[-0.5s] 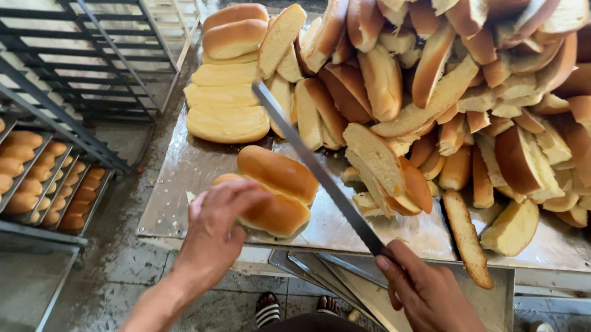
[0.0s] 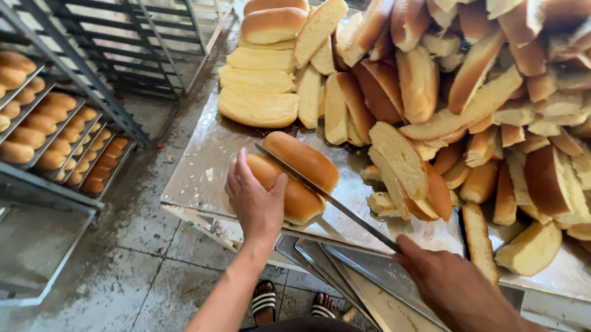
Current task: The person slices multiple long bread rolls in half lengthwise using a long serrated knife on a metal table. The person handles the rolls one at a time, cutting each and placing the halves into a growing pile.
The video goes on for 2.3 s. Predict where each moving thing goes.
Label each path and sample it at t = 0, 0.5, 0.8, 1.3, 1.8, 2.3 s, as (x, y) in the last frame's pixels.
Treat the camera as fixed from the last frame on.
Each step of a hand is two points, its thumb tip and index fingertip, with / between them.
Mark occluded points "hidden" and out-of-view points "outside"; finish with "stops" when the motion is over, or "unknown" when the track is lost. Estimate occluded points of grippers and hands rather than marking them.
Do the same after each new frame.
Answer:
long serrated knife: (334, 202) (342, 227) (327, 217) (314, 215) (259, 175) (276, 191)
golden bread roll: (284, 192) (286, 193) (287, 190) (271, 192) stops
left hand: (283, 176)/(239, 149) (289, 179)/(246, 146) (288, 169)/(252, 136) (238, 158)/(227, 150) (239, 162)/(221, 152) (241, 161)/(219, 151)
right hand: (397, 260)/(400, 249) (396, 288)/(398, 270) (368, 267)/(371, 257) (380, 294)/(392, 284) (315, 235)/(323, 230) (329, 252)/(335, 243)

